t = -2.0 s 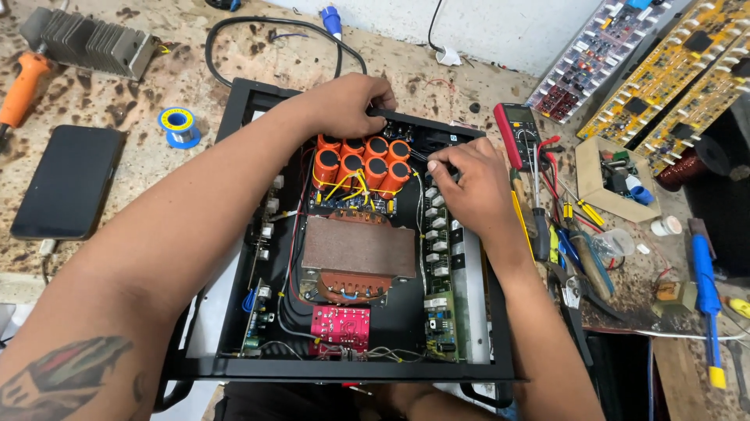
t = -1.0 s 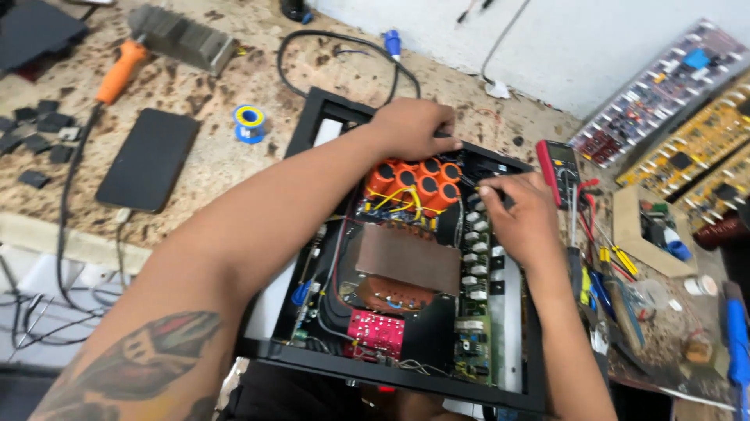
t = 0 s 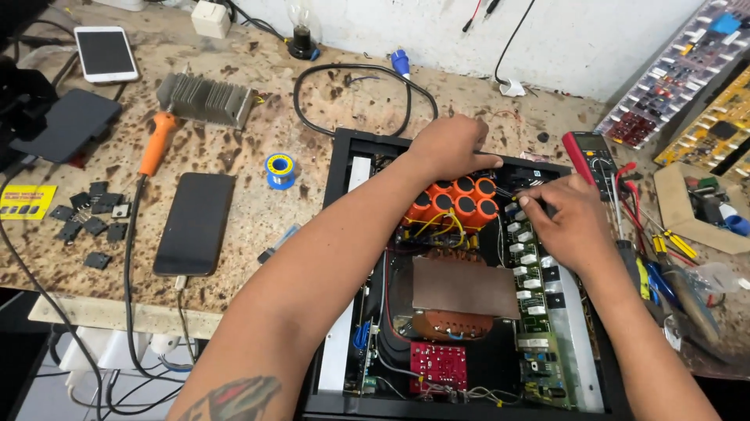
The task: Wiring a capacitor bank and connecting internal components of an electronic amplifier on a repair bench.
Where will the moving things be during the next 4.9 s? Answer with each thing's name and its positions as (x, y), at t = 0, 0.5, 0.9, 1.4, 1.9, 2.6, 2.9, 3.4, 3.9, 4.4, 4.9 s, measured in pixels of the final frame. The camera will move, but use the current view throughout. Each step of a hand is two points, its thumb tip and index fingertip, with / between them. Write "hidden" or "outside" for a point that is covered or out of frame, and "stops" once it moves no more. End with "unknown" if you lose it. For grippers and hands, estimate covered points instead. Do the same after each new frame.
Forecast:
left hand: (499, 165)/(474, 150) (499, 160)/(469, 154) (500, 157)/(473, 150) (503, 161)/(472, 151) (506, 159)/(472, 151) (480, 158)/(474, 155) (472, 162)/(473, 153) (477, 164)/(474, 153) (474, 164)/(471, 152) (469, 163)/(470, 155) (466, 159)/(472, 156)
right hand: (524, 200)/(523, 194) (526, 201)/(522, 197) (526, 200)/(523, 198) (525, 200)/(525, 199) (524, 201)/(527, 200) (527, 198)/(535, 187) (527, 198)/(535, 185) (516, 207)/(523, 194) (644, 162)/(626, 169) (533, 191)/(541, 160) (522, 195)/(535, 165)

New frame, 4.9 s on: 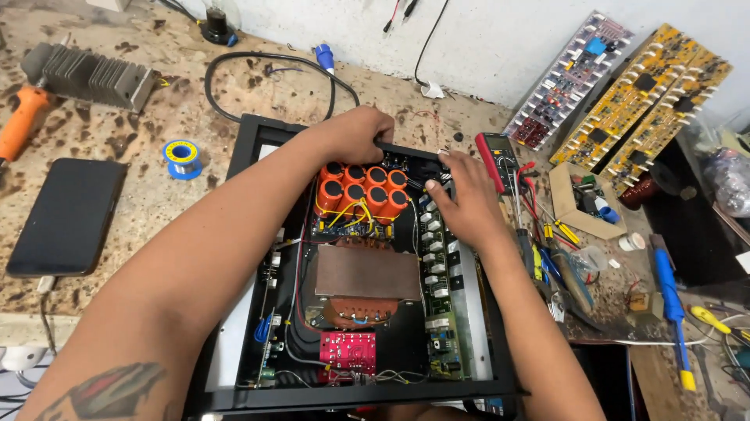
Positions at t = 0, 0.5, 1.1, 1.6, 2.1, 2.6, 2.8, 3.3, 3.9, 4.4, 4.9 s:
left hand: (377, 150)/(383, 147) (377, 150)/(386, 146) (377, 154)/(380, 148) (377, 154)/(381, 147) (382, 154)/(383, 155) (380, 156)/(381, 157) (381, 157)/(388, 154) (384, 161)/(393, 153) (399, 164)/(413, 144) (417, 191)/(427, 180) (424, 187)/(418, 184)
right hand: (428, 185)/(440, 157) (430, 183)/(442, 157) (434, 183)/(443, 156) (434, 182)/(442, 157) (434, 183)/(442, 157) (445, 179)/(444, 157) (460, 177)/(451, 159) (429, 200)/(435, 187) (432, 184)/(431, 177) (432, 181)/(434, 176) (442, 165)/(435, 163)

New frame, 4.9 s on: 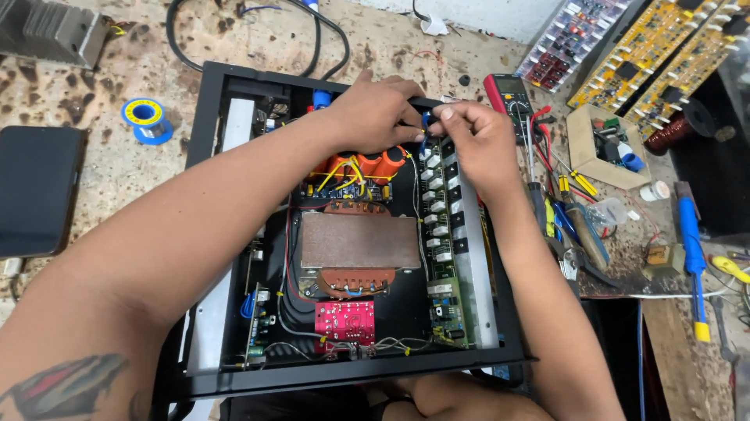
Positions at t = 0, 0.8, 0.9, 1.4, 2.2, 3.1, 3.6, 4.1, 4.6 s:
right hand: (441, 112)/(434, 110) (434, 130)/(430, 129) (429, 129)/(428, 121) (423, 132)/(428, 133) (432, 128)/(429, 117) (424, 130)/(433, 138) (426, 126)/(429, 114) (428, 127)/(429, 117) (428, 123)/(433, 134)

